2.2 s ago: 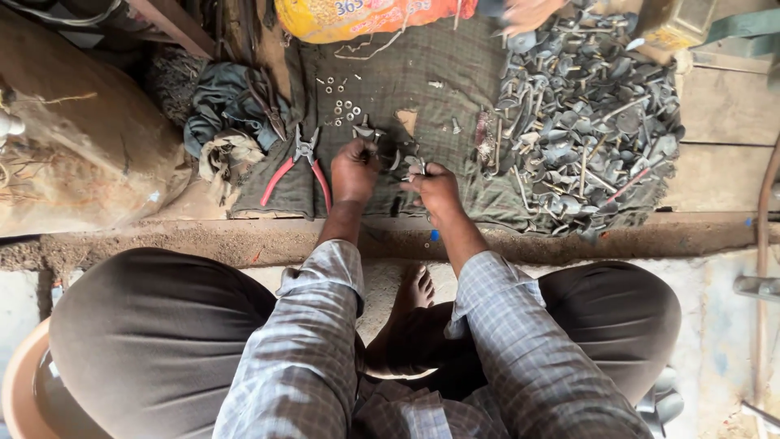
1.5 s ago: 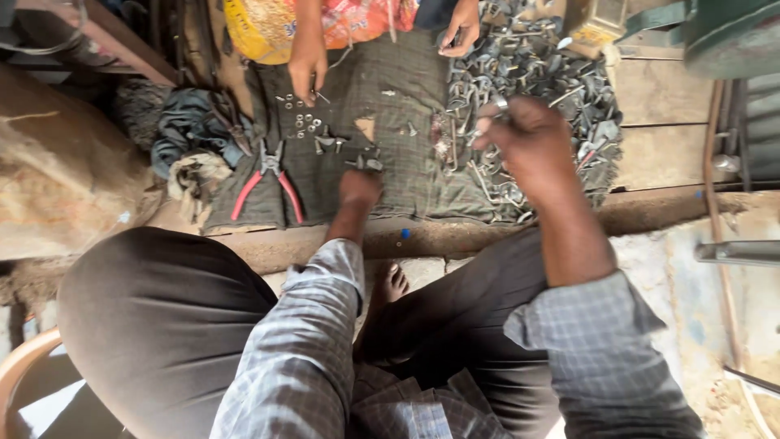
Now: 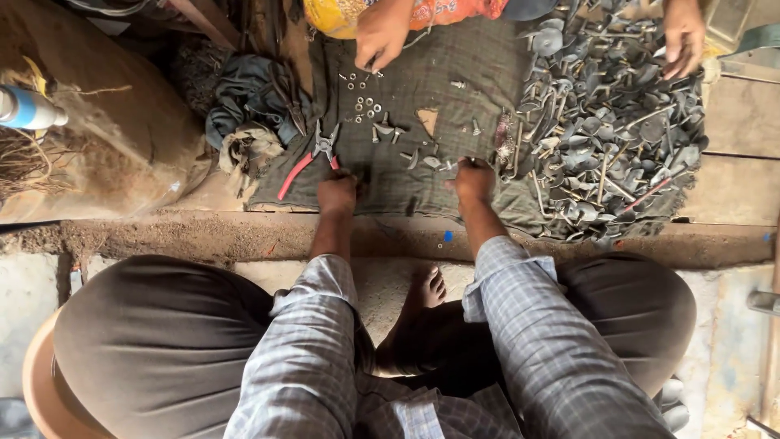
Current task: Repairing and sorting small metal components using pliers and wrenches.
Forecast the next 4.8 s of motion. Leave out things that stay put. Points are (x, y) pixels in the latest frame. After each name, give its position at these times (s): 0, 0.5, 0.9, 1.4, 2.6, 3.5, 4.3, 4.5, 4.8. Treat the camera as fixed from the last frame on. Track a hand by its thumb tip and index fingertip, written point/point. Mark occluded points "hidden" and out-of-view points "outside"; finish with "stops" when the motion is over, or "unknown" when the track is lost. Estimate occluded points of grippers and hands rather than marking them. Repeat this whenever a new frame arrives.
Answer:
red-handled pliers: (322, 154) (322, 154) (322, 154) (335, 141) (432, 193) (426, 187) (422, 192) (424, 195) (427, 196)
small silver wrench: (469, 162) (399, 167) (414, 161) (429, 165) (549, 195) (529, 186) (484, 201) (477, 199) (478, 199)
small metal valve stem with nut: hidden hidden hidden hidden (502, 164) (487, 163) (472, 165) stops
left hand: (356, 175)/(356, 172) (384, 175)/(374, 159) (304, 174)/(267, 158) (345, 157)/(332, 178) (437, 271)/(466, 235) (450, 243)/(448, 231) (431, 265)/(449, 237) (433, 263)/(447, 239) (437, 267)/(456, 243)
right hand: (455, 157)/(454, 159) (383, 170)/(387, 174) (400, 164)/(402, 170) (414, 168)/(413, 165) (515, 180)/(516, 161) (500, 174)/(498, 156) (495, 201)/(478, 203) (485, 203)/(467, 204) (488, 201)/(468, 206)

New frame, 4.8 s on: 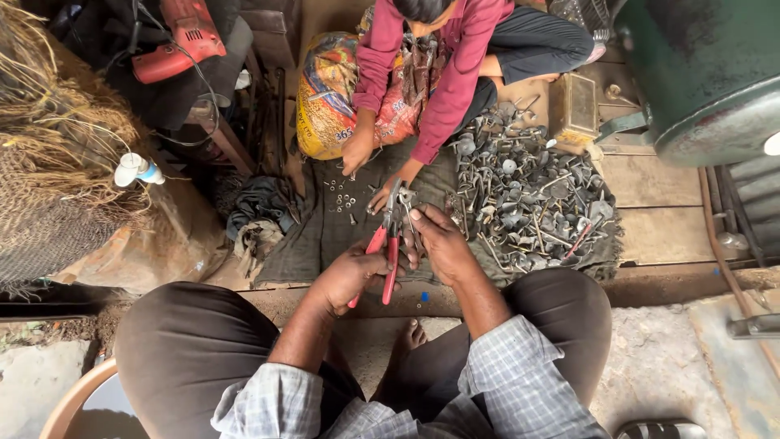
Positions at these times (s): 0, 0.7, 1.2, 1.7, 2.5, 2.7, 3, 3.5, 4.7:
red-handled pliers: (386, 235) (388, 238) (389, 238) (393, 242) (397, 265) (394, 266) (389, 266) (381, 287) (362, 250)
small silver wrench: (409, 215) (410, 216) (413, 216) (417, 207) (440, 225) (437, 229) (429, 229) (416, 251) (391, 241)
small metal valve stem with nut: (401, 191) (403, 193) (407, 194) (409, 195) (426, 222) (424, 225) (417, 225) (409, 258) (372, 193)
left hand: (388, 263)/(403, 251) (392, 265)/(404, 252) (392, 265)/(400, 253) (394, 270)/(407, 260) (392, 288)/(403, 283) (389, 289)/(400, 287) (384, 287)/(398, 282) (383, 305)/(376, 305) (367, 272)/(365, 254)
right hand: (415, 213)/(405, 222) (415, 211)/(407, 224) (416, 211)/(407, 222) (420, 211)/(414, 223) (443, 229)/(441, 229) (440, 231)/(437, 232) (432, 235)/(429, 236) (428, 241)/(421, 236) (388, 255)/(388, 259)

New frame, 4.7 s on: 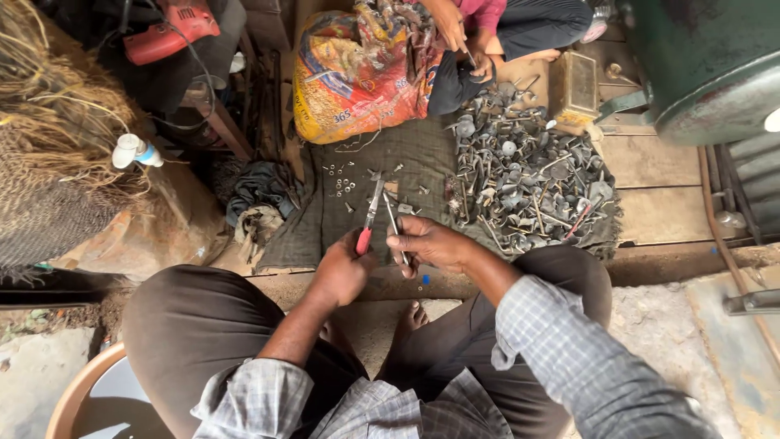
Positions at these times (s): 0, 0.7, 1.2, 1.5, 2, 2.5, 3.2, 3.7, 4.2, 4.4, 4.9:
red-handled pliers: (366, 235) (366, 230) (378, 235) (380, 242) (381, 240) (392, 247) (398, 267) (398, 264) (385, 255) (381, 252) (336, 235)
small silver wrench: (395, 226) (425, 202) (404, 212) (409, 211) (428, 202) (436, 206) (435, 215) (422, 216) (415, 212) (413, 210) (407, 205)
small metal valve stem with nut: (375, 177) (375, 180) (390, 186) (398, 193) (404, 196) (415, 201) (427, 228) (419, 223) (402, 208) (398, 207) hidden
left hand: (371, 257)/(368, 239) (366, 259)/(385, 240) (372, 266)/(397, 246) (371, 270)/(398, 254) (371, 272)/(398, 250) (388, 274)/(405, 261) (400, 292)/(404, 285) (404, 289)/(403, 285) (394, 281)/(392, 276) (389, 276)/(389, 272) (363, 235)/(350, 230)
right hand: (392, 240)/(392, 243) (429, 208)/(418, 220) (413, 218)/(402, 231) (418, 220)/(410, 234) (451, 180)/(446, 189) (472, 189)/(459, 195) (443, 131)/(450, 166) (395, 169)/(415, 188) (429, 168)/(437, 178) (405, 211)/(414, 213) (406, 204)/(404, 213)

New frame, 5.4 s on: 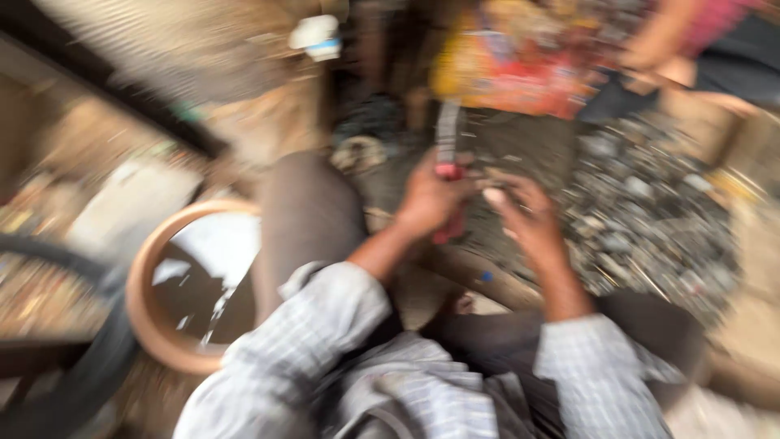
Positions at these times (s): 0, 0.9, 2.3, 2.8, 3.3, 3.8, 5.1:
red-handled pliers: (448, 165) (439, 194) (464, 193) (467, 203) (532, 204) (537, 201) (500, 211)
small metal valve stem with nut: hidden hidden hidden (233, 170) (422, 87) (486, 137) (486, 161)
left hand: (480, 184)/(465, 163) (190, 147)/(180, 143) (168, 259)/(156, 261) (218, 176)/(222, 176) (400, 87)/(402, 77) (471, 133)/(484, 126) (485, 146)/(480, 136)
right hand: (494, 198)/(497, 187) (466, 240)/(461, 234) (484, 241)/(476, 236) (500, 235)/(472, 233) (511, 242)/(487, 245) (507, 234)/(509, 212) (497, 260)/(507, 209)

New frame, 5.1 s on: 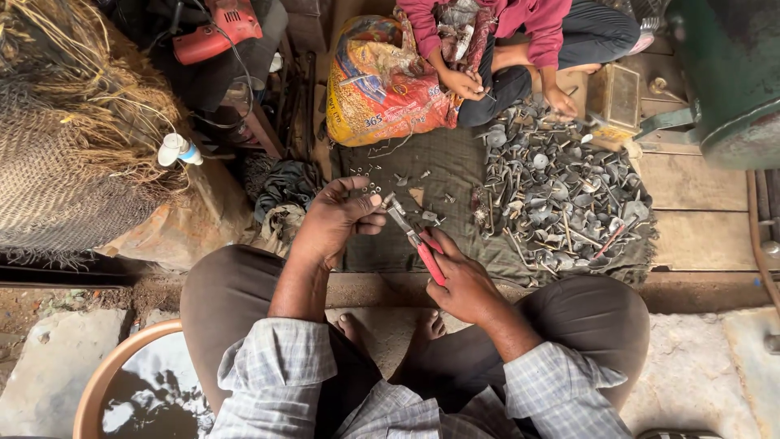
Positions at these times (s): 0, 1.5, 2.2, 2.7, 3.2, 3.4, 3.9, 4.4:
red-handled pliers: (417, 240) (413, 243) (412, 243) (422, 220) (383, 207) (384, 218) (403, 227) (429, 225)
small silver wrench: hidden hidden hidden hidden hidden (503, 216) (507, 207) (511, 196)
small metal valve stem with nut: (381, 204) (375, 224) (377, 226) hidden hidden hidden hidden hidden
left hand: (372, 194)/(368, 182) (381, 205)/(374, 204) (383, 210)/(359, 191) (438, 237)/(427, 225) (401, 207)/(398, 207) (397, 212)/(397, 217) (417, 235)/(418, 236) (410, 245)/(448, 247)
right hand: (432, 286)/(422, 236) (436, 277)/(423, 237) (433, 275)/(421, 239) (424, 262)/(425, 240) (457, 221)/(461, 220) (515, 194)/(512, 192) (446, 231)/(441, 228) (592, 161)/(571, 165)

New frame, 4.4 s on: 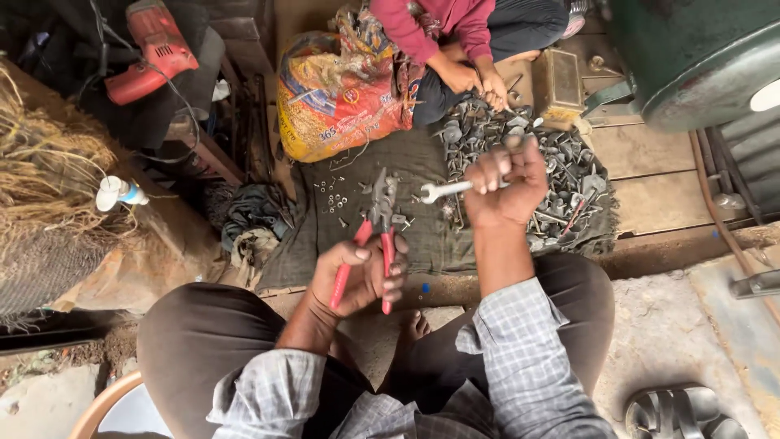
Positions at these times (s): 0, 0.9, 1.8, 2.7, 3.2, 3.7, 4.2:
red-handled pliers: (377, 232) (392, 242) (384, 243) stops
small silver wrench: (456, 188) (437, 186) (425, 182) (416, 186) (418, 188) (411, 192) (409, 194)
left hand: (360, 255)/(401, 249) (385, 275)/(416, 258) (386, 269)/(403, 255) (384, 270)/(404, 261) (391, 254)/(399, 254) (397, 257)/(403, 253) (390, 267)/(393, 253)
right hand: (526, 141)/(506, 148) (481, 158)/(472, 155) (411, 203)/(412, 187) (409, 200)/(410, 197) (411, 201)/(415, 198) (409, 203)/(415, 201) (408, 205)/(414, 208)

